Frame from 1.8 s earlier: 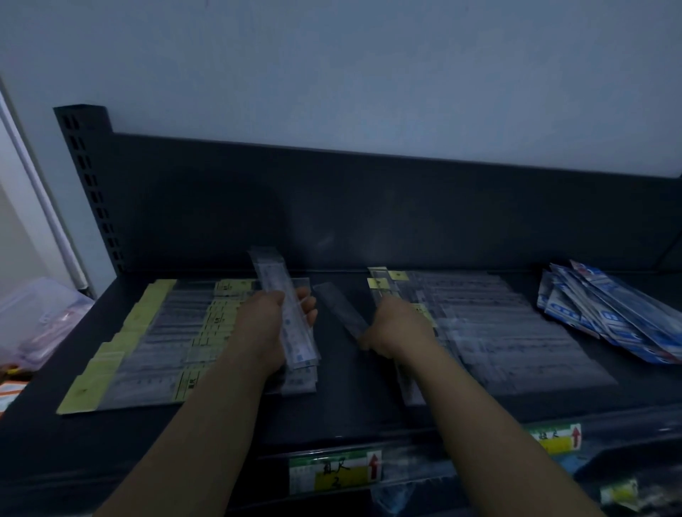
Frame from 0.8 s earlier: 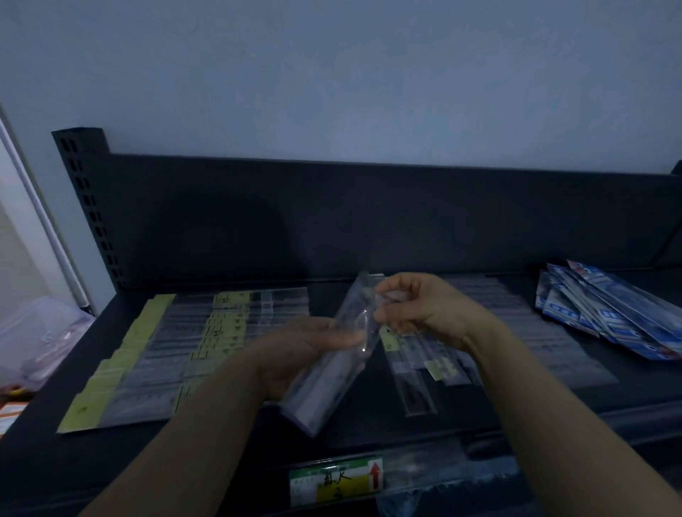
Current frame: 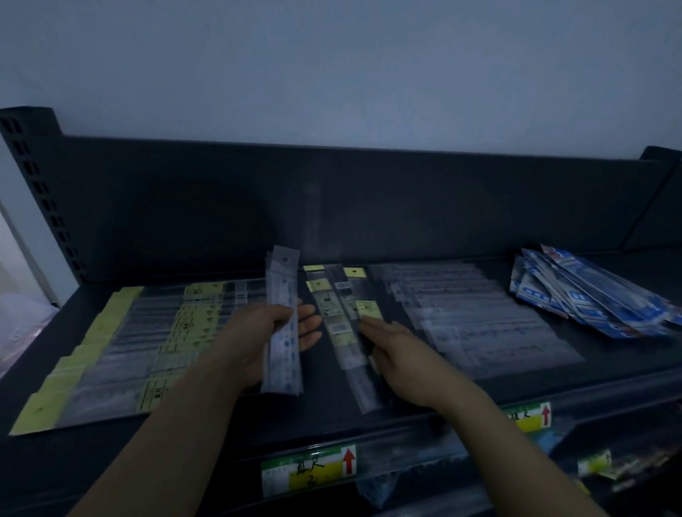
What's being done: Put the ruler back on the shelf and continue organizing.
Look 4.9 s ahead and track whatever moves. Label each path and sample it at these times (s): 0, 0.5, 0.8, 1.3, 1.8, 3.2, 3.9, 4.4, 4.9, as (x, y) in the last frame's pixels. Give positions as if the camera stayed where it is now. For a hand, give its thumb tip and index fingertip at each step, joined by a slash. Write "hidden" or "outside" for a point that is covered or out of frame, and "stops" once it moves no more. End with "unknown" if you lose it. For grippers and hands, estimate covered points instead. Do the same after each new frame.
bunch of clear packaged rulers: (281, 322) (274, 319) (276, 318) (340, 285) (484, 327) (477, 320) (453, 325) (453, 325) hidden
ruler in yellow-tabbed sleeve: (355, 318) (360, 328) (348, 332) stops
left hand: (296, 312)/(308, 307) (286, 310)/(299, 307) (286, 300)/(301, 302) (343, 272)/(349, 255) (456, 319)/(451, 309) (440, 326)/(403, 293) (415, 278)/(384, 259) (424, 276)/(395, 263) (326, 325)/(312, 319)
right hand: (375, 343)/(357, 311) (399, 338)/(373, 323) (404, 342)/(373, 330) (372, 321)/(364, 312) (539, 325)/(521, 313) (552, 309)/(531, 302) (493, 280)/(486, 275) (471, 282)/(469, 254) (389, 317)/(383, 290)

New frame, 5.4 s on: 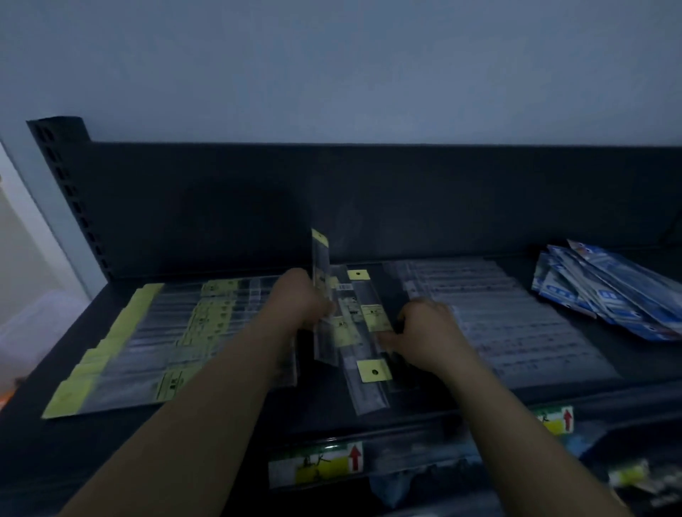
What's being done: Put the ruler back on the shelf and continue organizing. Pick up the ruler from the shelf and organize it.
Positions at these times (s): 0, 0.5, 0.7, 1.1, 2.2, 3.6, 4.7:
ruler in yellow-tabbed sleeve: (322, 296) (288, 306) (297, 307) (245, 293) (222, 302) (280, 312) (285, 387)
ruler in yellow-tabbed sleeve: (375, 319) (374, 310) (350, 291) (275, 295) (234, 300) (306, 300) (289, 386)
ruler in yellow-tabbed sleeve: (359, 328) (359, 328) (359, 328) (350, 326) (360, 316) (306, 317) (288, 380)
ruler in yellow-tabbed sleeve: (348, 341) (348, 341) (348, 341) (348, 341) (348, 341) (309, 324) (289, 377)
left hand: (332, 308)/(320, 307) (305, 315)/(306, 298) (310, 301)/(316, 300) (271, 293)/(286, 287) (247, 278)/(261, 297) (296, 296)/(322, 298) (234, 374)/(227, 360)
right hand: (370, 333)/(408, 339) (375, 324)/(395, 334) (369, 297)/(360, 319) (346, 334)/(372, 331) (406, 336)/(408, 328) (321, 317)/(317, 341) (342, 371)/(347, 354)

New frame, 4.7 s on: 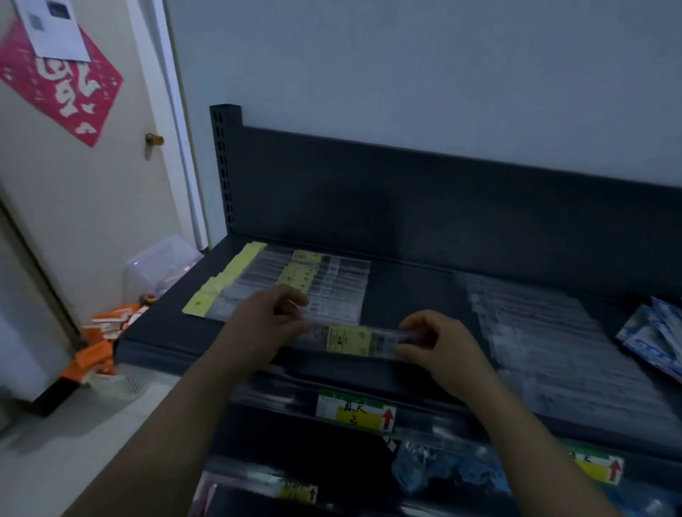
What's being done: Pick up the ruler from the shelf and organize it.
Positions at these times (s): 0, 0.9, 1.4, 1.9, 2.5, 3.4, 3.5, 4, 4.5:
ruler in yellow-tabbed sleeve: (346, 339) (251, 346) (245, 345) (245, 345) (245, 345) hidden hidden hidden hidden
ruler in yellow-tabbed sleeve: (350, 340) (258, 346) (252, 347) (252, 347) (252, 347) hidden hidden hidden hidden
left hand: (309, 321)/(306, 308) (245, 313)/(233, 278) (263, 293)/(257, 262) (276, 274)/(281, 260) (441, 328)/(439, 319) outside outside outside outside
right hand: (394, 347)/(401, 334) (319, 325)/(339, 296) (318, 303)/(356, 282) (350, 299)/(367, 276) (509, 355)/(513, 331) outside outside outside outside

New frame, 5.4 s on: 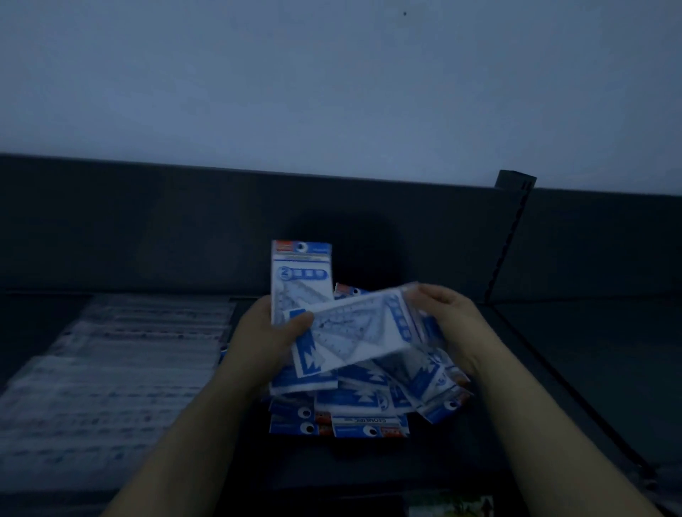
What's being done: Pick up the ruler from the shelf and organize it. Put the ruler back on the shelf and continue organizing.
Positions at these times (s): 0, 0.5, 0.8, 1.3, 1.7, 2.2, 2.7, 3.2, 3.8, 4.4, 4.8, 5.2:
bunch of blue set square packs: (303, 314) (327, 335) (284, 335) (298, 344) (314, 336) (306, 334) (316, 336) (296, 323) (306, 323) (300, 327) (308, 334) (332, 356)
blue set square pack: (360, 329) (336, 337) (287, 335) (302, 344) (316, 336) hidden hidden hidden hidden hidden hidden hidden
blue set square pack: hidden (399, 360) (382, 357) (391, 365) (382, 327) (313, 330) (325, 343) (306, 320) hidden hidden hidden hidden
blue set square pack: hidden hidden hidden hidden hidden (401, 386) (392, 305) (364, 312) (314, 320) (308, 328) (316, 335) hidden
blue set square pack: hidden hidden hidden hidden hidden hidden hidden hidden hidden (425, 329) (408, 315) (355, 367)
left hand: (310, 309)/(306, 300) (324, 334)/(319, 319) (271, 331)/(275, 316) (284, 337)/(293, 324) (311, 324)/(315, 313) (296, 333)/(291, 318) (325, 320)/(316, 312) (317, 311)/(307, 299) (305, 317)/(287, 304) (293, 324)/(286, 309) (295, 327)/(301, 314) (347, 351)/(338, 331)
right hand: (397, 297)/(404, 292) (377, 313)/(391, 296) (370, 354)/(390, 331) (370, 359)/(399, 346) (383, 320)/(385, 322) (384, 369)/(411, 353) (407, 308)/(412, 312) (403, 317)/(404, 318) (362, 327)/(373, 328) (412, 344)/(429, 343) (441, 321)/(429, 315) (372, 306)/(372, 302)

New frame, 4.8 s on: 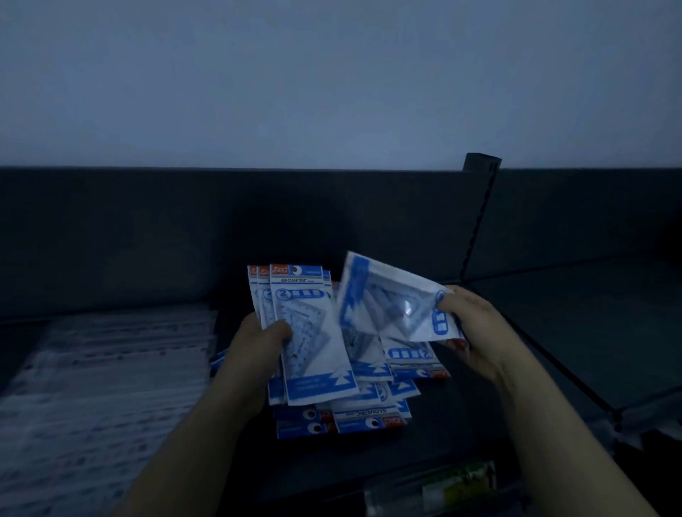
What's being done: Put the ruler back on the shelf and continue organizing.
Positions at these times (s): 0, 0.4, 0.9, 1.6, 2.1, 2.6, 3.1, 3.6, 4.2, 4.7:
bunch of blue set square packs: (303, 334) (331, 353) (304, 337) (314, 331) (307, 331) (277, 323) (262, 328) (271, 331) (234, 325) (271, 328)
blue set square pack: (400, 304) (355, 361) (318, 332) (328, 318) (320, 316) hidden hidden hidden hidden hidden
blue set square pack: hidden hidden (404, 335) (375, 343) (360, 311) (291, 315) (280, 321) (288, 326) hidden hidden
blue set square pack: hidden hidden hidden hidden hidden (355, 330) (364, 308) (339, 304) (254, 315) (293, 321)
blue set square pack: hidden hidden hidden hidden hidden hidden (341, 357) (342, 354) (343, 351) (347, 316)
left hand: (288, 329)/(293, 315) (347, 347)/(333, 328) (301, 330)/(284, 314) (321, 325)/(309, 311) (305, 319)/(303, 309) (273, 318)/(257, 307) (255, 319)/(235, 309) (264, 320)/(253, 313) (239, 324)/(205, 309) (275, 328)/(247, 312)
right hand: (431, 306)/(420, 301) (364, 299)/(363, 294) (391, 355)/(411, 345) (394, 359)/(375, 330) (380, 312)/(371, 303) (372, 313)/(379, 318) (376, 310)/(374, 320) (349, 311)/(348, 321) (323, 358)/(344, 347) (352, 313)/(349, 325)

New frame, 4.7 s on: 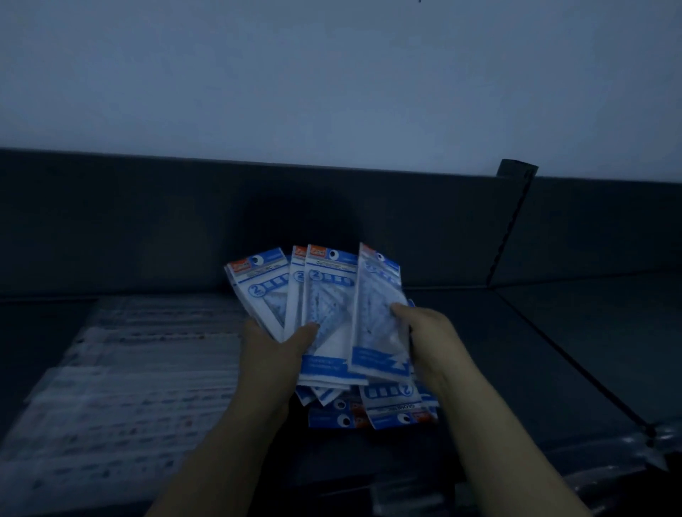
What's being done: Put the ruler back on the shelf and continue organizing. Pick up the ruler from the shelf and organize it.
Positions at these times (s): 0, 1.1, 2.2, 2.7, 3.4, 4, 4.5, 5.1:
bunch of blue set square packs: (309, 320) (311, 320) (335, 306) (379, 289) (469, 311) (460, 298) (458, 289) (443, 294)
blue set square pack: (380, 313) (328, 315) hidden hidden hidden hidden hidden hidden
blue set square pack: (387, 392) (383, 302) (354, 288) (394, 279) hidden hidden hidden hidden
pile of blue set square packs: (350, 378) (350, 378) (350, 378) (350, 378) (350, 378) (350, 378) (327, 353) (314, 347)
left hand: (313, 319)/(285, 303) (333, 315)/(303, 299) (350, 307)/(311, 291) (381, 300)/(364, 280) (465, 311)/(442, 272) (447, 292)/(423, 261) (377, 306)/(355, 288) (433, 293)/(419, 268)
right hand: (387, 310)/(382, 322) (380, 303)/(380, 296) (371, 313)/(382, 312) (395, 321)/(391, 283) (497, 321)/(483, 295) (490, 315)/(488, 296) (485, 307)/(488, 286) (471, 303)/(468, 274)

